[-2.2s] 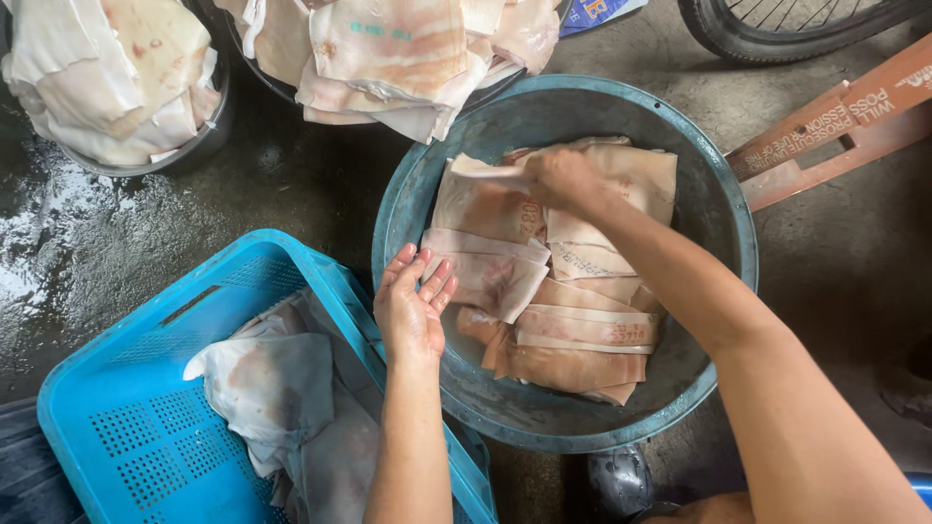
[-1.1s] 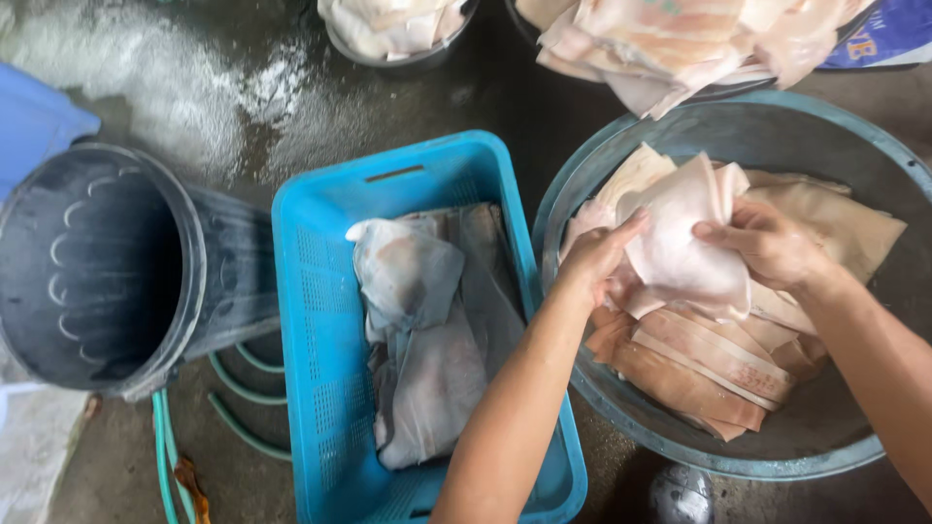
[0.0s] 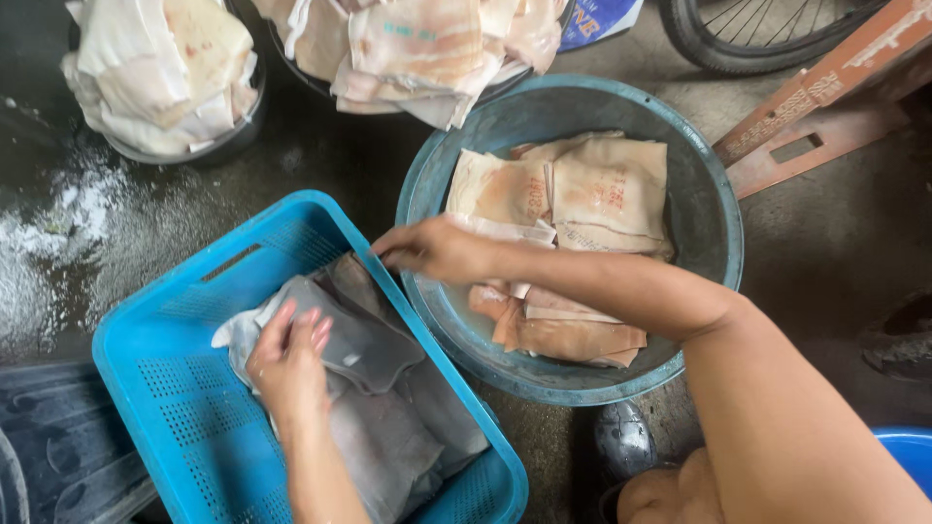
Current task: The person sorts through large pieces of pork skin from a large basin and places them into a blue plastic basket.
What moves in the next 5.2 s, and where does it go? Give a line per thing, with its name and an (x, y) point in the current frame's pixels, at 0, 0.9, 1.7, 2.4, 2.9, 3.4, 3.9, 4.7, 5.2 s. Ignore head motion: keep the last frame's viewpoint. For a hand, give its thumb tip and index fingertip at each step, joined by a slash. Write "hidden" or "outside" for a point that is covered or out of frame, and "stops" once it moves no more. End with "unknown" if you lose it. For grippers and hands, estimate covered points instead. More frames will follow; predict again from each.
bunch of long pork skin strips: hidden (509, 276) (474, 192) (366, 411) stops
narrow white pork skin strip: hidden hidden hidden (576, 291) (570, 295) (538, 215) (459, 261) (452, 274) (520, 272)
pork skin with red meat patch: (580, 339) (580, 339) (580, 339) (580, 339) (580, 339) (580, 339) (580, 339) (577, 283) (593, 259)
left hand: (307, 321)/(295, 306) (479, 223)/(473, 241) (457, 218)/(463, 194) (298, 366)/(269, 359) (478, 257)/(482, 252) (517, 270)/(505, 248) (483, 260)/(476, 247) (458, 262)/(447, 246) (523, 270)/(508, 249)
right hand: (397, 265)/(380, 252) (487, 262)/(492, 253) (510, 249)/(500, 232) (413, 369)/(386, 350) (570, 306)/(555, 275) (530, 227)/(515, 234) (534, 294)/(533, 254) (579, 284)/(572, 275) (594, 251)/(587, 252)

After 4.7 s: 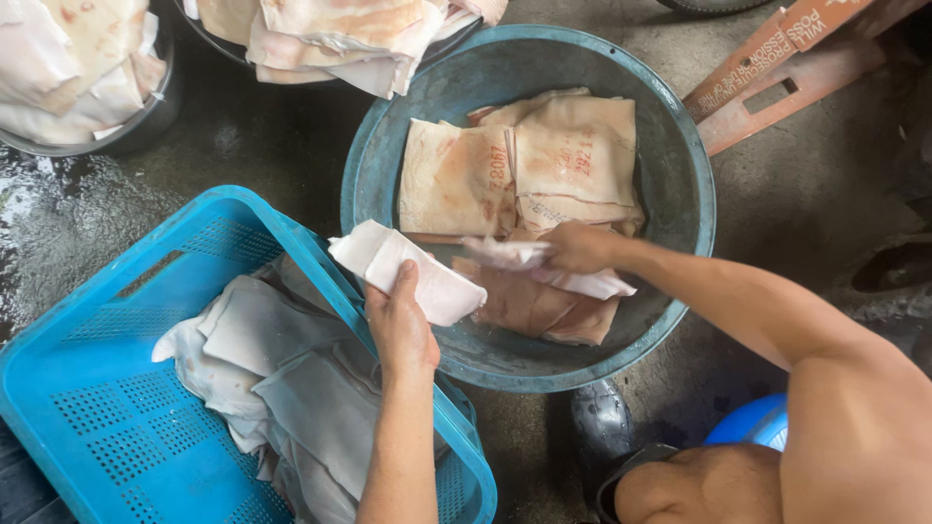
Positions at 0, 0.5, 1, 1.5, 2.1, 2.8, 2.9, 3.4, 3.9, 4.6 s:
narrow white pork skin strip: (405, 272) (480, 266) (384, 249) (207, 431) (236, 429) stops
pork skin with red meat patch: (546, 266) (559, 245) (509, 205) (304, 403) (312, 418) stops
large square stamped pork skin sheets: (575, 157) (575, 157) (575, 157) (575, 157) (575, 157) (575, 157) (576, 137) (571, 127) (553, 154) (423, 181)
left hand: (408, 262)/(395, 242) (481, 268)/(463, 244) (381, 279)/(363, 200) (221, 432)/(178, 427) (364, 234)/(380, 239) (429, 173)/(435, 175) (428, 173)/(436, 173) (425, 178)/(431, 180) (491, 190)/(469, 153) (399, 168)/(387, 154)
right hand: (548, 270)/(540, 259) (561, 237)/(554, 238) (546, 210)/(527, 186) (329, 422)/(326, 409) (442, 194)/(433, 181) (540, 187)/(545, 151) (533, 199)/(543, 149) (567, 136)/(567, 129) (578, 129)/(565, 120) (551, 160)/(556, 152)

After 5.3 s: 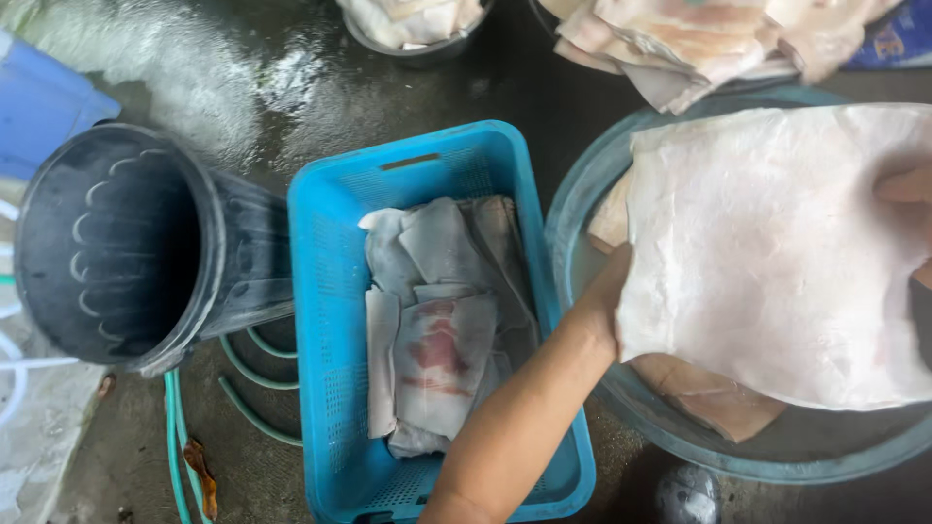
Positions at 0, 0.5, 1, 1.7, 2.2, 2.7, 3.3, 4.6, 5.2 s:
large square stamped pork skin sheets: (779, 255) (437, 228) (430, 250) stops
small pinkish pork skin strip: (674, 327) (674, 327) (674, 327) (682, 318) (629, 313) (687, 246) (642, 243) hidden hidden
cream pork skin with red number stamp: (612, 215) (612, 215) (612, 215) (612, 215) (612, 215) (612, 215) (675, 198) (766, 254) (677, 220)
left hand: (673, 211)/(689, 201) (387, 228)/(382, 217) (568, 210)/(573, 196) (637, 219)/(635, 209) (638, 227)/(635, 218) (685, 215)/(692, 207) (634, 228)/(635, 223) (711, 248)/(719, 239) (614, 238)/(620, 208)
right hand: (894, 179)/(868, 165) (501, 163)/(493, 126) (683, 290)/(680, 278) (671, 301)/(659, 287) (645, 324)/(638, 309) (696, 230)/(679, 226) (634, 250)/(627, 223) (839, 223)/(810, 209) (803, 211)/(767, 205)

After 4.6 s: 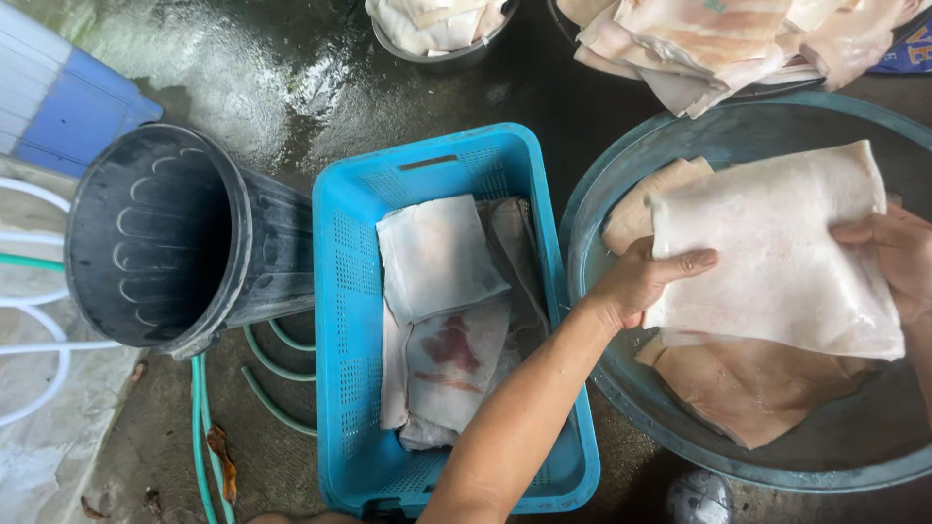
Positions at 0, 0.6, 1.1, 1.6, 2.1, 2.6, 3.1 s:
cream pork skin with red number stamp: (775, 255) (680, 220) (461, 355) stops
rounded stamped pork skin piece: (648, 204) (648, 204) (648, 204) (648, 204) (662, 192) (732, 173) (740, 205)
left hand: (708, 250)/(720, 240) (601, 243)/(611, 210) (450, 315)/(449, 326) (649, 204)/(648, 199) (613, 197)/(606, 195) (624, 195)/(620, 189) (687, 207)/(703, 207)
right hand: (850, 222)/(819, 207) (806, 211)/(769, 205) (543, 322)/(514, 301) (658, 248)/(670, 207) (628, 216)/(633, 206) (759, 157)/(750, 145) (825, 155)/(799, 136)

